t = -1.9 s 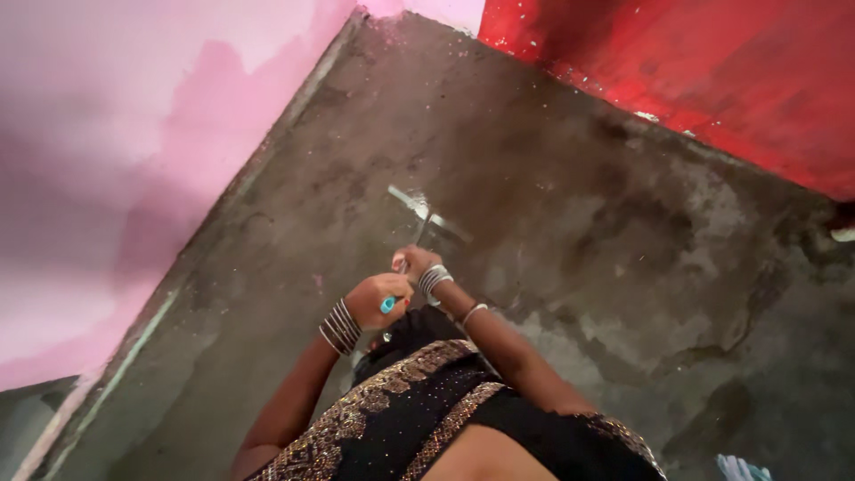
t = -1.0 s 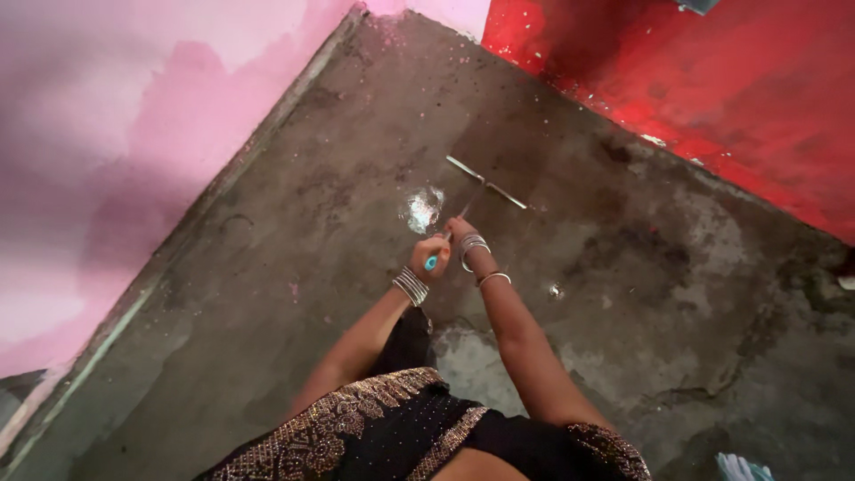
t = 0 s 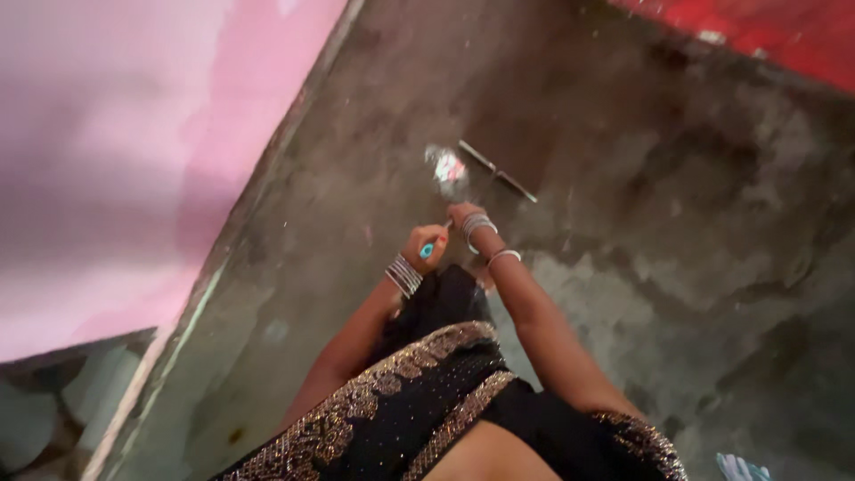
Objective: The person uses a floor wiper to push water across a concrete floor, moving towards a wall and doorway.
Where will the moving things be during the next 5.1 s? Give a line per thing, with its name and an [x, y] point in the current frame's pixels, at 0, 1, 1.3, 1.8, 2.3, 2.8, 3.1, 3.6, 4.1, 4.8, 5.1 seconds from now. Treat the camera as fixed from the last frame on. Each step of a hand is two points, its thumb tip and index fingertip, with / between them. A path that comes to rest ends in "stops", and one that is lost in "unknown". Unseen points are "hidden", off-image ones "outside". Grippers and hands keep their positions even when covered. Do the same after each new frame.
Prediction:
metal floor wiper with turquoise grip: [470, 198] [453, 249] [491, 221] [476, 224] [396, 295] [347, 351] [357, 336] [420, 257] [444, 217] [377, 311] [344, 371]
left hand: [444, 240]/[444, 241] [426, 321]/[431, 316] [482, 281]/[478, 283] [463, 272]/[461, 267] [355, 367]/[355, 370] [300, 457]/[297, 457] [331, 460]/[325, 455] [418, 345]/[416, 345] [441, 278]/[438, 282] [349, 390]/[351, 392] [315, 477]/[318, 477]
right hand: [449, 226]/[451, 222] [418, 283]/[424, 271] [467, 259]/[465, 245] [450, 249]/[453, 242] [380, 320]/[379, 312] [332, 373]/[336, 367] [355, 365]/[353, 361] [411, 268]/[410, 260] [425, 249]/[427, 236] [360, 341]/[371, 319] [336, 395]/[348, 375]

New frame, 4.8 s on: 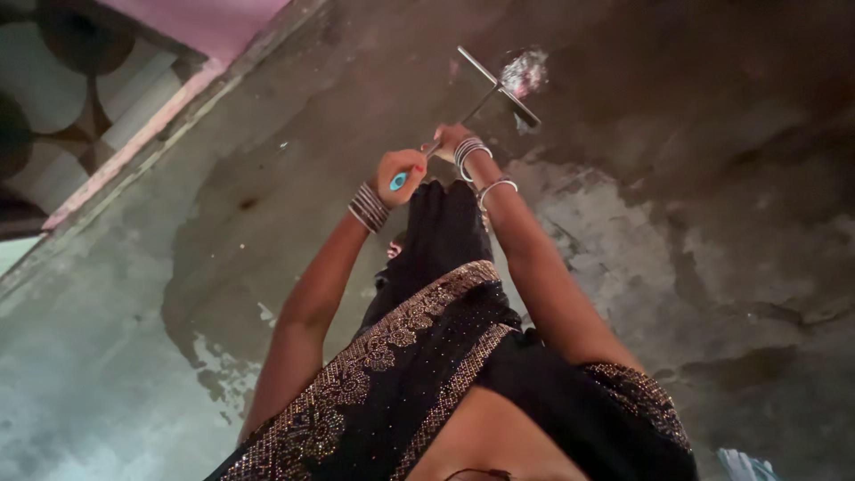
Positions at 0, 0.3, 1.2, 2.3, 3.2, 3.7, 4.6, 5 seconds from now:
metal floor wiper with turquoise grip: [466, 119] [407, 162] [476, 141] [400, 215] [369, 262] [409, 188] [377, 274] [363, 293]
left hand: [422, 167]/[420, 172] [359, 229]/[359, 232] [458, 213]/[456, 208] [347, 300]/[352, 303] [354, 380]/[356, 379] [424, 277]/[422, 275] [364, 366]/[364, 366] [352, 388]/[350, 387]
right hand: [422, 151]/[439, 137] [377, 190]/[393, 180] [454, 157]/[460, 148] [384, 237]/[388, 230] [370, 280]/[374, 276] [406, 199]/[406, 192] [374, 281]/[376, 272] [371, 286]/[376, 285]

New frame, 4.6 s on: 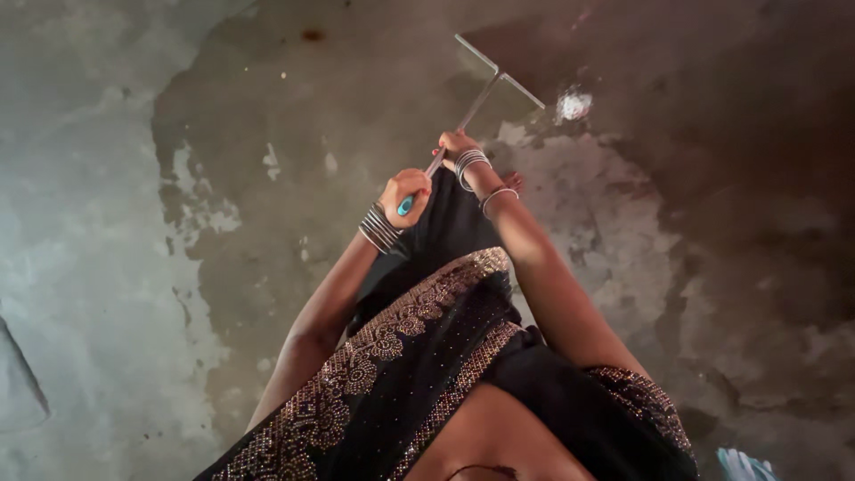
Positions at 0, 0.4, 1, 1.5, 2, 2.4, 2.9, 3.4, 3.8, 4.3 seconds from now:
metal floor wiper with turquoise grip: [465, 123] [449, 129] [511, 54] [538, 33] [533, 29] [487, 59] [409, 122] [393, 126] [386, 135] [336, 182]
left hand: [427, 191]/[425, 191] [414, 198]/[412, 197] [483, 149]/[486, 125] [440, 182]/[464, 168] [412, 205]/[422, 204] [359, 209]/[365, 209] [321, 207]/[327, 206] [356, 161]/[372, 144] [355, 200]/[346, 189] [315, 240]/[306, 233]
right hand: [436, 146]/[440, 140] [433, 147]/[437, 150] [482, 113]/[484, 95] [503, 62]/[513, 67] [499, 61]/[509, 62] [456, 85]/[464, 93] [373, 155]/[375, 152] [382, 149]/[386, 140] [357, 141]/[368, 142] [315, 183]/[333, 189]

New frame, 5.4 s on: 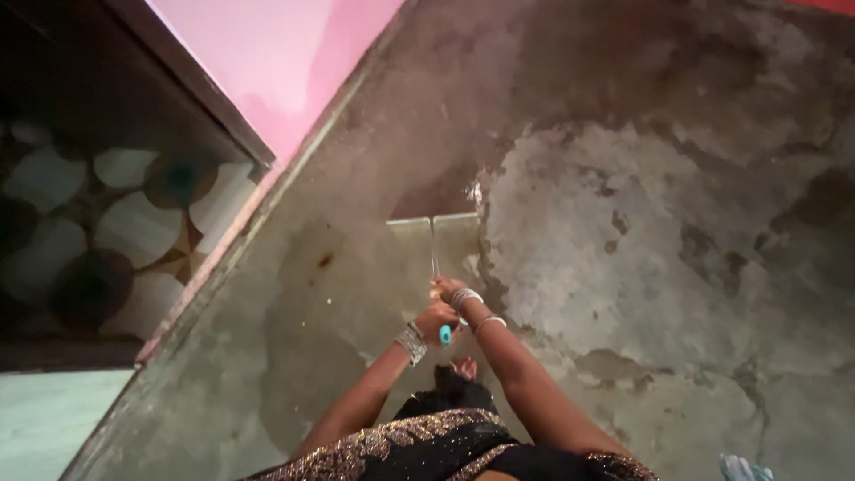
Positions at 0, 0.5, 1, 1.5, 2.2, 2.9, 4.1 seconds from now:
metal floor wiper with turquoise grip: [436, 265] [444, 331] [431, 367] [427, 365] [448, 466] [448, 467] outside
left hand: [462, 332]/[453, 330] [481, 422]/[478, 417] [463, 439]/[455, 439] [456, 456]/[452, 452] outside outside outside
right hand: [428, 298]/[425, 286] [451, 369]/[449, 365] [435, 395]/[432, 392] [425, 406]/[427, 390] outside outside outside

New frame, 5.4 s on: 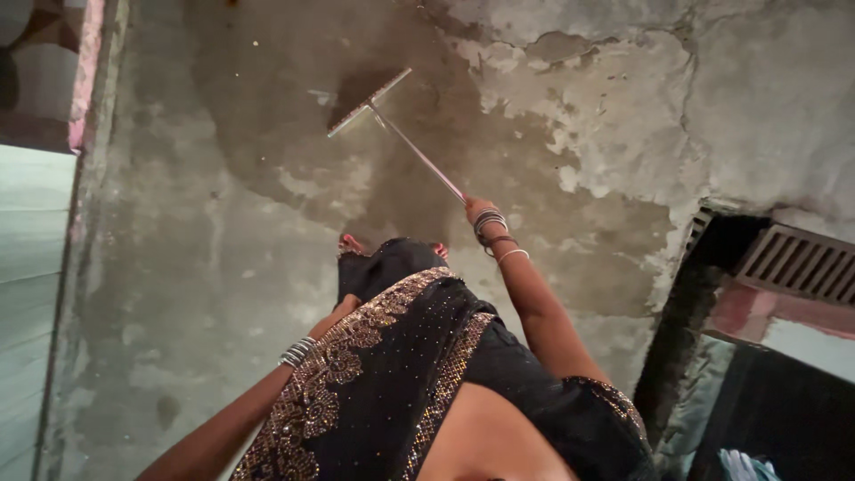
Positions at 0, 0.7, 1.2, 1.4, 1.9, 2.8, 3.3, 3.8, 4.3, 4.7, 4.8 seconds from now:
metal floor wiper with turquoise grip: [419, 154] [436, 145] [503, 206] [502, 200] [443, 138] [495, 230] [471, 216] [521, 247] [571, 290] [537, 266] [526, 254]
left hand: [365, 318]/[360, 303] [451, 281]/[467, 289] [376, 285]/[382, 285] [441, 226]/[437, 223] [484, 218]/[478, 179] [509, 278]/[502, 255] [510, 293]/[503, 255] [566, 325]/[570, 289] [618, 364]/[634, 338] [584, 316]/[599, 292] [572, 306]/[582, 284]
right hand: [461, 198]/[461, 193] [498, 196]/[489, 183] [569, 268]/[562, 250] [571, 261]/[569, 246] [488, 180]/[486, 172] [553, 304]/[553, 286] [511, 282]/[507, 273] [582, 306]/[574, 289] [645, 365]/[640, 341] [596, 324]/[594, 306] [584, 307]/[579, 292]

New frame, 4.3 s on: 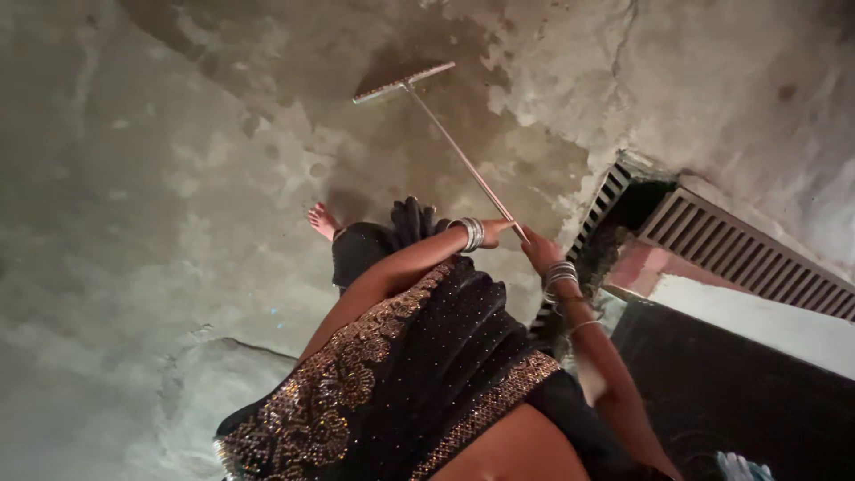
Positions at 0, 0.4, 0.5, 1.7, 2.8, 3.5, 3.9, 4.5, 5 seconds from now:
metal floor wiper with turquoise grip: [461, 155] [423, 104] [416, 96] [444, 84] [600, 201] [611, 210] [637, 244] [569, 260] [496, 235]
left hand: [494, 241]/[516, 220] [469, 184]/[488, 158] [458, 170]/[471, 144] [483, 123]/[477, 116] [616, 229]/[622, 219] [610, 214]/[610, 208] [626, 251]/[624, 247] [536, 275]/[543, 277] [458, 238]/[458, 242]
right hand: [521, 244]/[521, 222] [476, 184]/[478, 167] [468, 168]/[468, 156] [497, 121]/[491, 113] [682, 231]/[667, 227] [665, 225]/[661, 223] [695, 255]/[686, 258] [550, 284]/[554, 286] [435, 243]/[445, 244]

